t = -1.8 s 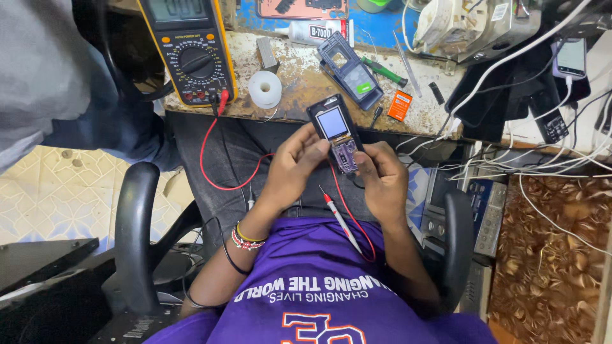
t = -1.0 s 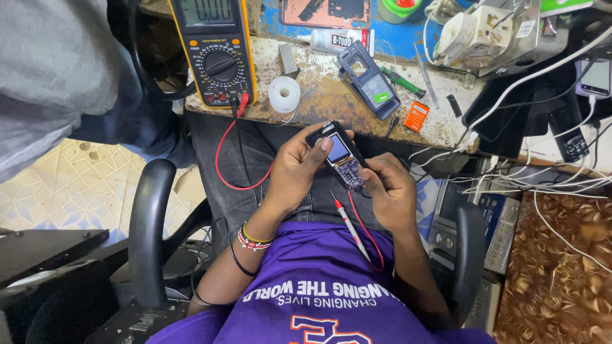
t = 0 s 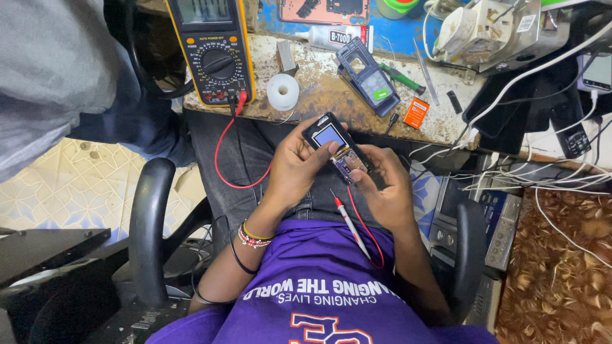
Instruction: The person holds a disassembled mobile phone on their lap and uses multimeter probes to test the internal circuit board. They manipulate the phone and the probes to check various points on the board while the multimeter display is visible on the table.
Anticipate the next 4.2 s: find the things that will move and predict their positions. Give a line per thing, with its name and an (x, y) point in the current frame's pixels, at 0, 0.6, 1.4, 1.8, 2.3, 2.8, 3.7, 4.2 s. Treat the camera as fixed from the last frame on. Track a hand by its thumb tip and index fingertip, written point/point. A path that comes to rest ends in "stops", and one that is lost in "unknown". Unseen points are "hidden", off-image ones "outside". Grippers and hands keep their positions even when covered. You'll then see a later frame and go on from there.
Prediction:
disassembled black keypad phone: (337, 149) (333, 137) (329, 131) (336, 120) (337, 108) (335, 106) stops
multimeter probe with red lead: (350, 226) (350, 226) (350, 226) (350, 226) (350, 226) (350, 226) (350, 226) (322, 214)
left hand: (340, 144)/(333, 115) (313, 128)/(317, 114) (305, 132)/(313, 99) (304, 126)/(308, 104) (304, 115)/(311, 96) (293, 118)/(302, 99) (278, 121)/(292, 113) (270, 109)/(291, 102)
right hand: (353, 170)/(359, 146) (343, 172)/(358, 135) (354, 153)/(354, 134) (368, 135)/(365, 127) (350, 141)/(370, 109) (344, 139)/(366, 109) (341, 170)/(347, 159) (311, 217)/(303, 203)

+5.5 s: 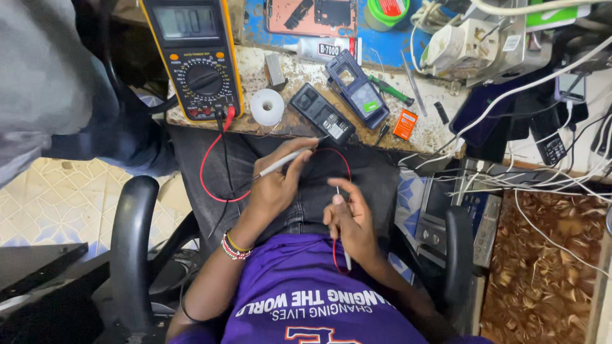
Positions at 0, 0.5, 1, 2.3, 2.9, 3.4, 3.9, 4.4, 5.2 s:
multimeter probe with red lead: (342, 229) (358, 242) (410, 185) (386, 136) (376, 129) stops
multimeter probe with black lead: (286, 161) (302, 150) (305, 152) (311, 151) stops
left hand: (309, 154)/(317, 141) (331, 141)/(329, 128) (333, 138)/(332, 124) (334, 142)/(337, 132) stops
right hand: (338, 198)/(332, 180) (363, 250)/(347, 200) (383, 161)/(381, 142) (355, 129)/(355, 125) (350, 125)/(349, 124) (353, 128)/(351, 126) stops

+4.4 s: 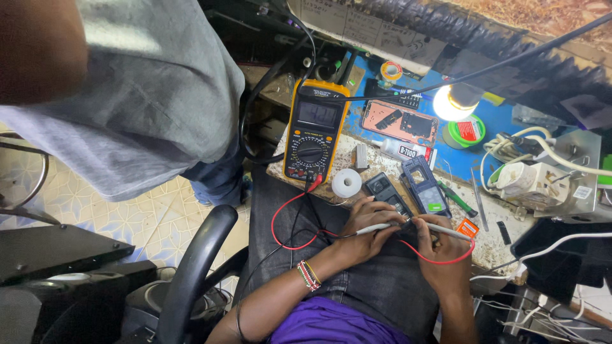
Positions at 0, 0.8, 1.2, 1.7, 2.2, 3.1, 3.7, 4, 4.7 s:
multimeter probe with black lead: (376, 227) (382, 237) (383, 235) (381, 234) (381, 237) (384, 239) (386, 238) (385, 237) (383, 233)

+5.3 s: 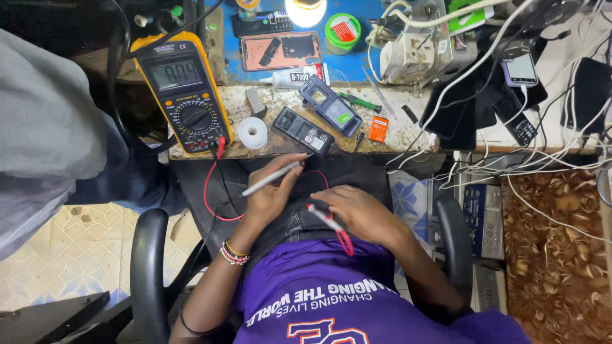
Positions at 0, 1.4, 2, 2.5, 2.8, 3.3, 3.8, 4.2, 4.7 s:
disassembled black keypad phone: (303, 132) (315, 141) (318, 152) (320, 156) (318, 161) (316, 154) (323, 155) (325, 158) (321, 167)
multimeter probe with red lead: (325, 218) (317, 229) stops
multimeter probe with black lead: (273, 178) (288, 216) (245, 276) (245, 276) (257, 206) (269, 186) stops
left hand: (301, 169)/(305, 157) (316, 160)/(320, 156) (259, 228)/(266, 215) (288, 299)/(299, 259) (263, 217)/(264, 198) (332, 151)/(336, 145) (333, 153)/(338, 142) (343, 155)/(346, 146) (338, 162)/(339, 152)
right hand: (328, 203)/(312, 196) (342, 143)/(333, 133) (340, 155)/(336, 140) (348, 157)/(342, 144) (346, 162)/(340, 145) (343, 168)/(336, 155) (342, 189)/(348, 180) (339, 193)/(350, 199) (340, 199)/(352, 205)

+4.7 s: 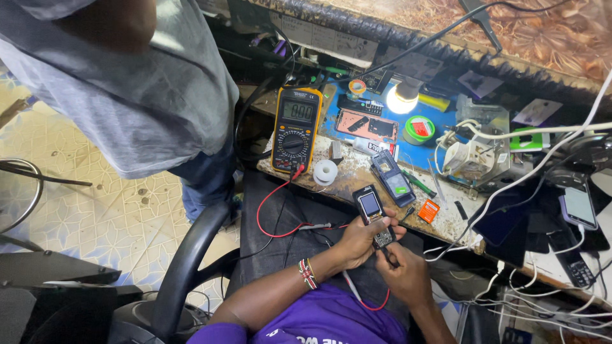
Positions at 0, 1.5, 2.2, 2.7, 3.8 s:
disassembled black keypad phone: (375, 217) (394, 223) (387, 225) stops
left hand: (389, 220)/(392, 214) (393, 231)/(395, 238) (393, 234)/(401, 234) (392, 232)/(397, 231) (395, 239)/(403, 234)
right hand: (380, 255)/(389, 265) (392, 242)/(379, 247) (386, 244)/(376, 255) (385, 244)/(374, 256) (384, 249)/(374, 248)

